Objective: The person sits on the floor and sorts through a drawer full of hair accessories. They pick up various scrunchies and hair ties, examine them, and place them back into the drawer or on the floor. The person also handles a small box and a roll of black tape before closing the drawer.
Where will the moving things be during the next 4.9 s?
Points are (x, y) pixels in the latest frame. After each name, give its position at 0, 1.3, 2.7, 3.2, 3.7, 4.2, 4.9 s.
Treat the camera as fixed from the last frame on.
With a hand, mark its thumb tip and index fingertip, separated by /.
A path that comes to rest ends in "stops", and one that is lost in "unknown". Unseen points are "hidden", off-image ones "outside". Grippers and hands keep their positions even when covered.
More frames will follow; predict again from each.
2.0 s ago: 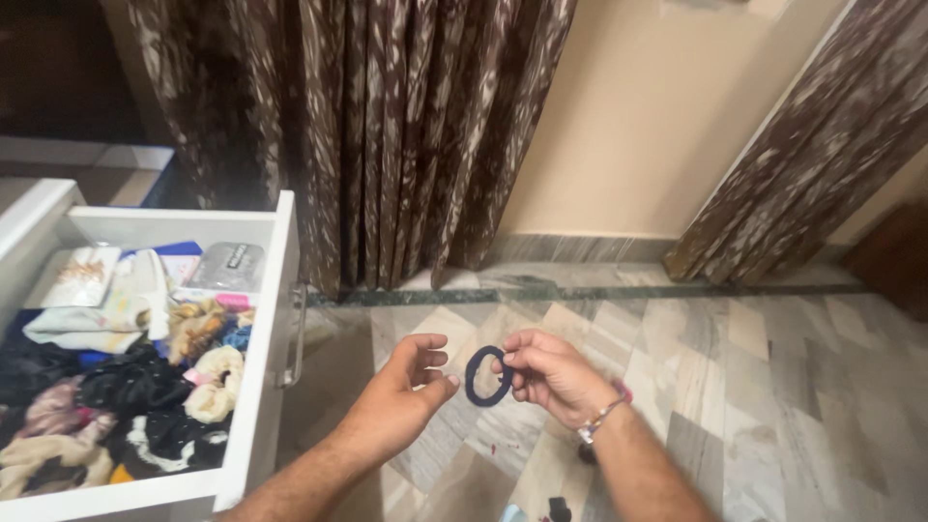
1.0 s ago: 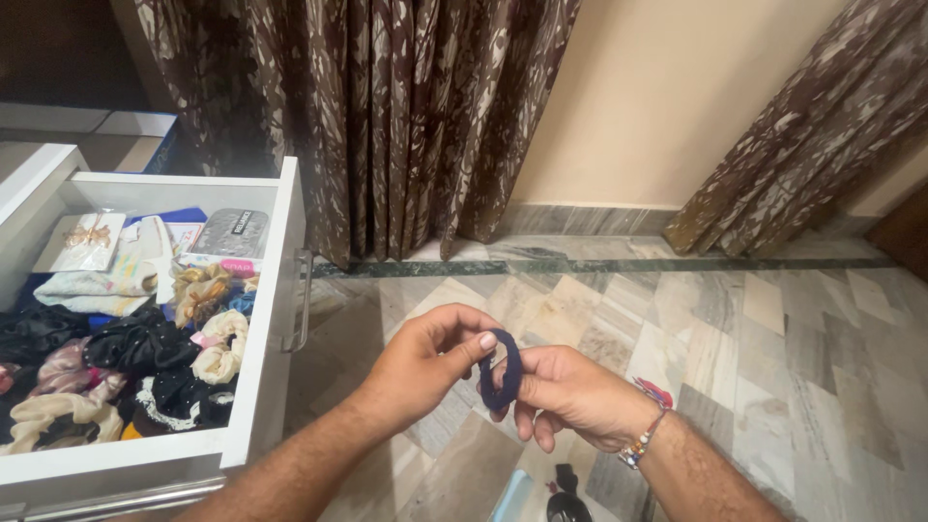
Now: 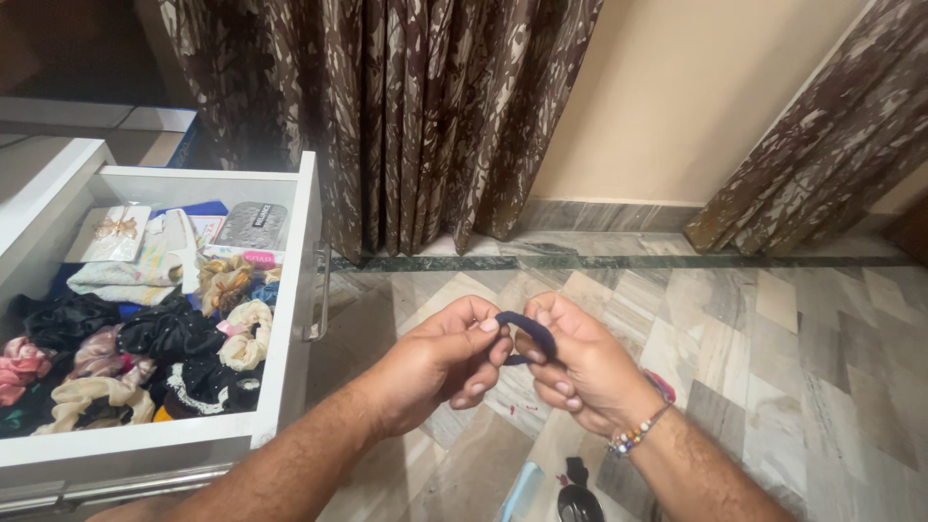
navy blue elastic hair tie: (526, 336) (493, 373) (487, 339) (341, 238) (470, 335) (468, 339) (459, 328)
left hand: (493, 322)/(498, 334) (442, 381)/(413, 398) (462, 323)/(465, 354) (310, 214)/(309, 244) (443, 296)/(435, 333) (444, 301)/(437, 342) (430, 292)/(430, 328)
right hand: (536, 322)/(534, 325) (612, 333)/(609, 349) (550, 321)/(544, 332) (626, 333)/(605, 315) (517, 374)/(506, 322) (553, 354)/(564, 372) (547, 363)/(545, 366)

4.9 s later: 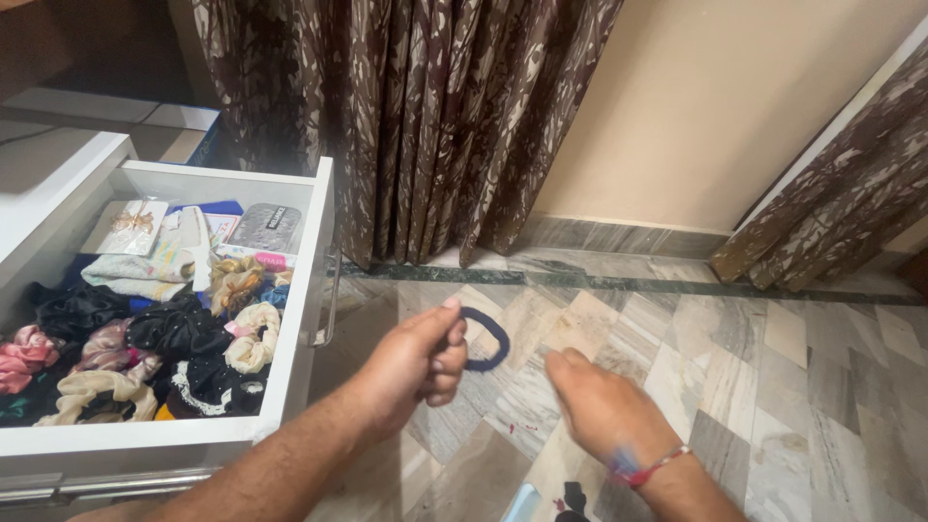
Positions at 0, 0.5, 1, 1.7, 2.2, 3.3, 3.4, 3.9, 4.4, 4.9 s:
navy blue elastic hair tie: (481, 339) (507, 364) (522, 385) (525, 404) (524, 400) (518, 408) (520, 406) (523, 402) (503, 373) (469, 337)
left hand: (454, 303)/(453, 338) (483, 324)/(478, 364) (506, 349)/(493, 392) (509, 359)/(481, 400) (508, 352)/(485, 396) (510, 374)/(484, 408) (514, 374)/(493, 406) (516, 398)/(505, 422) (502, 378)/(486, 400) (467, 332)/(474, 339)
right hand: (563, 380)/(560, 384) (511, 367)/(491, 358) (523, 374)/(509, 384) (589, 369)/(598, 379) (548, 362)/(516, 358) (543, 360)/(534, 358) (533, 367)/(532, 357) (566, 345)/(572, 333) (603, 336)/(605, 318) (534, 380)/(530, 347)

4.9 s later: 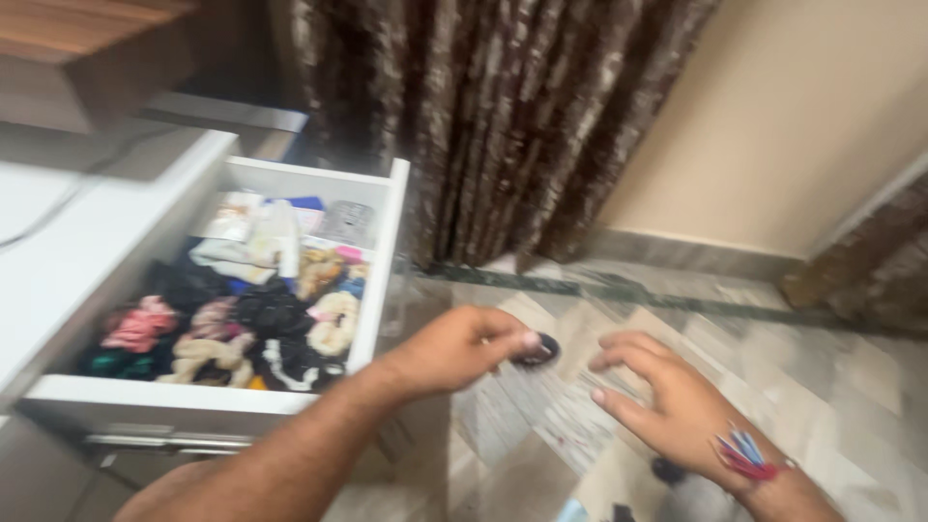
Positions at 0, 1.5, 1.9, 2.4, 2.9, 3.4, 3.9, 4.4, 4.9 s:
navy blue elastic hair tie: (535, 349) hidden (294, 370) stops
dark teal satin scrunchie: (668, 470) (668, 470) (668, 470) (668, 470) (668, 470) (682, 473) (697, 395) (602, 386) (569, 351)
left hand: (535, 344)/(539, 352) (297, 391)/(299, 348) (519, 282)/(518, 266) (544, 288)/(573, 313) (525, 321)/(541, 337) (545, 338)/(545, 345) (575, 360)/(569, 328) (591, 377)/(599, 367) (557, 350)/(570, 341)
right hand: (598, 399)/(594, 365) (525, 415)/(528, 404) (552, 388)/(557, 297) (600, 435)/(608, 371) (644, 474)/(653, 459) (707, 473)/(705, 473) (720, 357)/(709, 348) (644, 341)/(631, 328) (622, 352)/(613, 359)

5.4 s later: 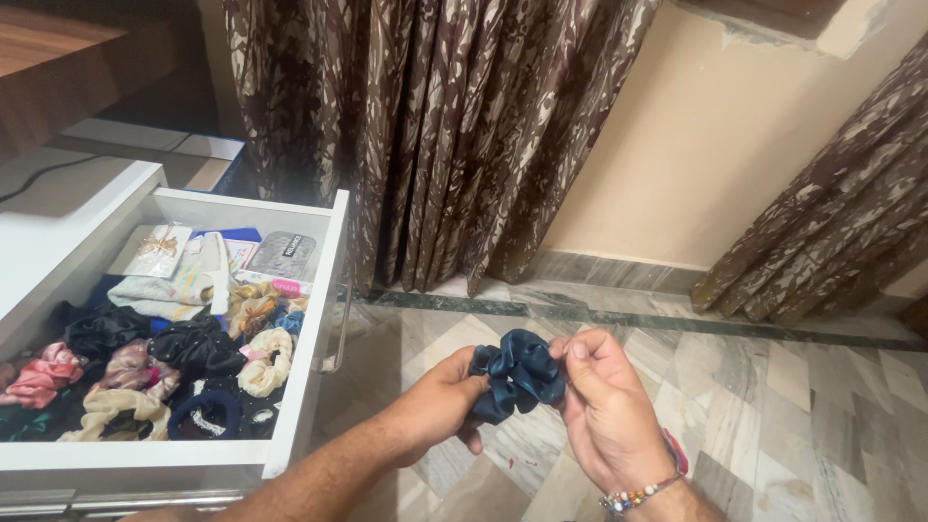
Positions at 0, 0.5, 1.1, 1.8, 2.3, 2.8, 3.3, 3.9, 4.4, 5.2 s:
dark teal satin scrunchie: (515, 376) (522, 372) (524, 404) (491, 472) (458, 480) (478, 460) (415, 443) (451, 453) (460, 443) (442, 432)
left hand: (486, 378)/(502, 369) (455, 371)/(468, 358) (502, 422)/(507, 388) (502, 446)/(523, 449) (481, 459)/(467, 476) (508, 430)/(522, 435) (451, 418)/(445, 435) (483, 449)/(484, 435) (474, 461)/(497, 361) (458, 417)/(466, 425)
right hand: (578, 344)/(572, 350) (602, 324)/(598, 335) (559, 355)/(559, 365) (537, 388)/(533, 400) (528, 446)/(509, 438) (555, 372)/(549, 387) (616, 390)/(601, 393) (631, 405)/(617, 372) (492, 438)/(486, 428) (595, 376)/(577, 369)

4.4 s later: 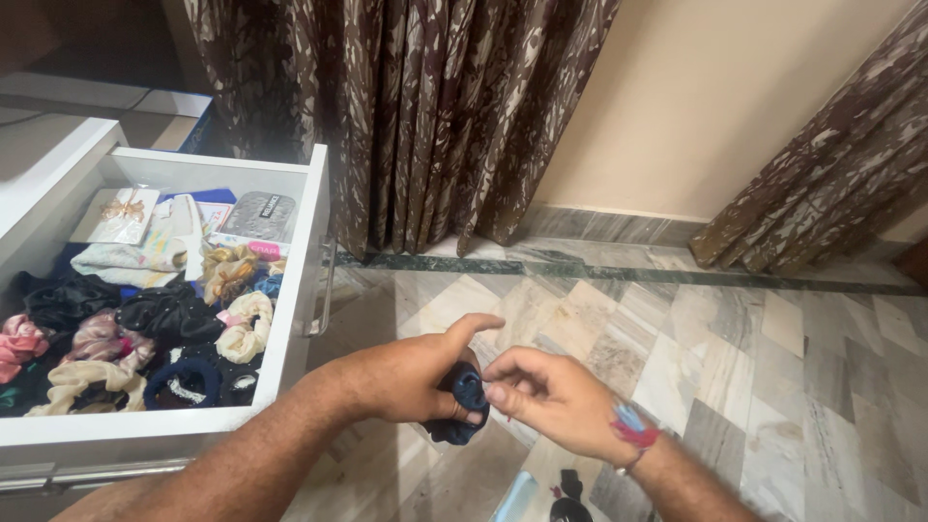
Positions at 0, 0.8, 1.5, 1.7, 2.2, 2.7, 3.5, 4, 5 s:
dark teal satin scrunchie: (458, 405) (440, 394) (450, 395) (449, 394) (448, 384) (431, 364) (238, 327) (242, 333) (177, 346)
left hand: (474, 421)/(497, 319) (456, 378)/(465, 385) (473, 393)/(490, 305) (473, 394)/(492, 301) (479, 375)/(494, 297) (465, 302)/(453, 299) (218, 320)/(220, 291) (214, 384)/(233, 348) (449, 478)/(490, 407)
right hand: (493, 397)/(486, 387) (599, 332)/(580, 325) (484, 380)/(471, 359) (490, 359)/(493, 361) (522, 360)/(523, 355) (499, 360)/(503, 293) (406, 380)/(410, 366) (436, 390)/(438, 376) outside/(542, 520)

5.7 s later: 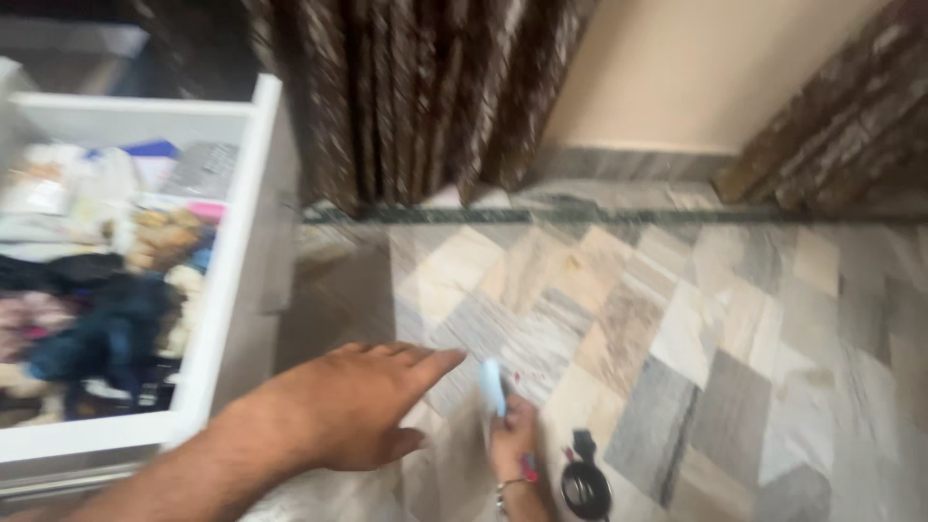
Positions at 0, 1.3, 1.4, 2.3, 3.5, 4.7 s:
light blue comb: (494, 389) outside outside hidden (88, 173) (88, 173)
left hand: (411, 449)/(455, 351) outside outside (528, 376)/(547, 395) (435, 258)/(467, 224) (9, 180)/outside
right hand: (500, 415)/(513, 396) outside outside outside/(618, 521) (434, 301)/(462, 237) (152, 361)/(156, 359)

